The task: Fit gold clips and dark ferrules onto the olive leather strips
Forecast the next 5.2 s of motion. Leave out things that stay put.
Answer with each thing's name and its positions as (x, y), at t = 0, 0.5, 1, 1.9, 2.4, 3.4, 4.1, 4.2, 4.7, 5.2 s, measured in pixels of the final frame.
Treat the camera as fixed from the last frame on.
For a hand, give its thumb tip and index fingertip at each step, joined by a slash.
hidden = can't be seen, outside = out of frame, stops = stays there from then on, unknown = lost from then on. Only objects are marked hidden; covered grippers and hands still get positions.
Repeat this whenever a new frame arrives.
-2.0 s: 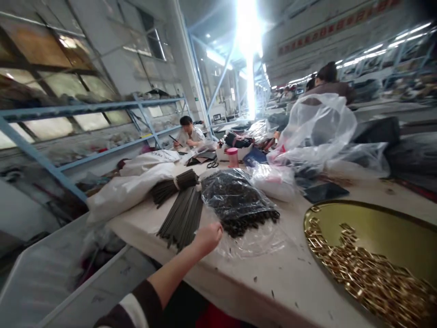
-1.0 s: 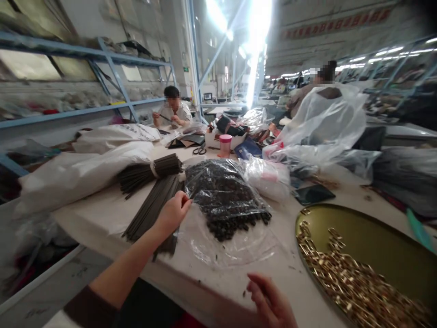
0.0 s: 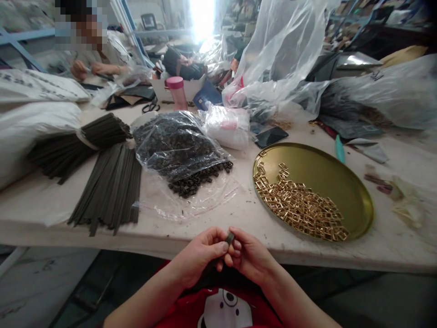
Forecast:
olive leather strip: (229, 240) (214, 230) (234, 244) (232, 233) (229, 255) (228, 238) (221, 226) (219, 223) (216, 222) (213, 236)
left hand: (235, 245)/(233, 248) (157, 233)/(153, 233) (237, 254)/(232, 254) (233, 243)/(234, 235) (229, 263)/(232, 257) (226, 248)/(232, 247) (224, 232)/(224, 229) (223, 230)/(223, 227) (220, 229)/(220, 224) (217, 242)/(218, 234)
right hand: (228, 228)/(237, 247) (277, 222)/(277, 234) (241, 238)/(247, 251) (239, 227)/(238, 226) (235, 253)/(231, 260) (236, 231)/(236, 242) (270, 195)/(269, 194) (270, 191)/(268, 187) (263, 185)/(264, 185) (268, 190)/(270, 192)

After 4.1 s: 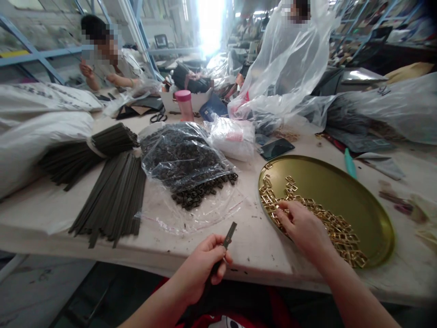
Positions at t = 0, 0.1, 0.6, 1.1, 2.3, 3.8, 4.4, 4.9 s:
olive leather strip: (225, 244) (224, 241) (220, 239) (217, 255) (215, 247) (220, 258) (218, 261) (220, 264)
left hand: (229, 251)/(229, 248) (227, 248)/(228, 245) (224, 247)/(225, 241) (221, 263)/(222, 253) (219, 251)/(224, 243) (222, 261)/(231, 252) (224, 258)/(235, 245) (228, 261)/(239, 242)
right hand: (277, 211)/(276, 210) (277, 206)/(275, 201) (269, 199)/(270, 198) (275, 204)/(277, 206) (244, 197)/(241, 194) (237, 226)/(232, 221) (232, 229)/(223, 222) (232, 231)/(223, 224)

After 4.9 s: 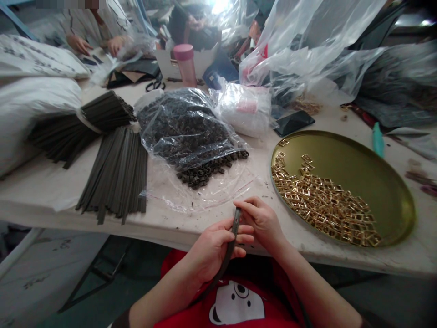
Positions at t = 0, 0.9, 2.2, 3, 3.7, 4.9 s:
olive leather strip: (231, 243) (248, 242) (247, 248) (245, 242) (245, 243) (236, 248)
left hand: (240, 241)/(251, 223) (255, 249)/(260, 230) (252, 238)/(262, 239) (256, 243)/(255, 234) (254, 244)/(255, 237) (239, 263)/(241, 259)
right hand: (242, 211)/(232, 204) (253, 202)/(245, 194) (253, 202)/(244, 195) (260, 199)/(253, 190) (267, 202)/(262, 196) (259, 204)/(254, 199)

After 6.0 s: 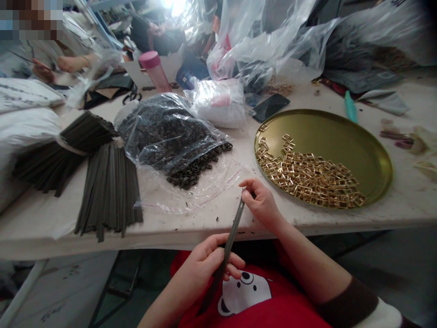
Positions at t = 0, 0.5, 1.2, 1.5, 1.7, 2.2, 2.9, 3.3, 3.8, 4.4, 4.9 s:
olive leather strip: (229, 246) (229, 246) (229, 246) (229, 246) (229, 246) (229, 246) (230, 232) (230, 232) (231, 235) stops
left hand: (230, 247)/(238, 240) (231, 247)/(238, 240) (231, 247)/(239, 240) (233, 247)/(239, 241) (231, 247)/(238, 240) (231, 248)/(238, 240) (234, 235)/(237, 239) (234, 236)/(238, 237) (235, 243)/(241, 236) stops

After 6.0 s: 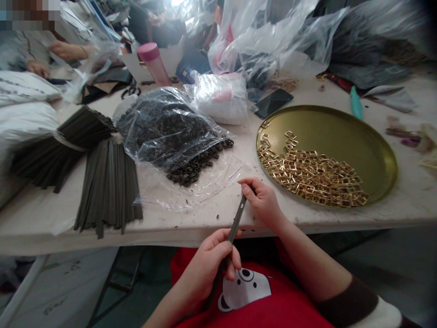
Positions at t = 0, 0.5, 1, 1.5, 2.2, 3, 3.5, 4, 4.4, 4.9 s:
olive leather strip: (232, 235) (232, 236) (228, 219) (232, 225) (232, 217) (233, 219) (237, 219) (231, 208) (233, 206) (231, 211)
left hand: (235, 244)/(242, 235) (236, 246)/(242, 235) (225, 232)/(230, 227) (232, 230)/(237, 236) (228, 225)/(234, 229) (229, 228)/(237, 232) (233, 230)/(240, 232) (227, 219)/(235, 219) (231, 210)/(233, 220) (229, 216)/(229, 231)
right hand: (243, 186)/(238, 184) (244, 187)/(238, 184) (246, 185)/(238, 190) (237, 200)/(236, 206) (244, 206)/(239, 194) (245, 199)/(240, 192) (246, 199)/(243, 192) (243, 201)/(235, 191) (237, 204)/(233, 195) (235, 211)/(237, 210)

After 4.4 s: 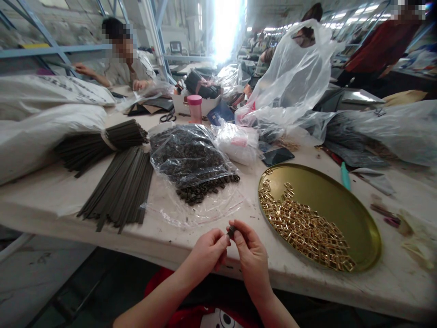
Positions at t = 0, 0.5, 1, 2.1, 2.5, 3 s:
olive leather strip: (231, 232) (229, 236) (231, 242) (233, 252) (229, 251) (235, 244)
left hand: (229, 235)/(228, 246) (227, 241)/(223, 255) (227, 245)/(222, 259) (228, 254)/(225, 269) (228, 254)/(228, 268) (229, 252)/(227, 265)
right hand: (235, 231)/(234, 223) (233, 237)/(234, 237) (234, 243)/(235, 247) (233, 248)/(233, 250) (232, 254)/(225, 247) (234, 243)/(230, 239)

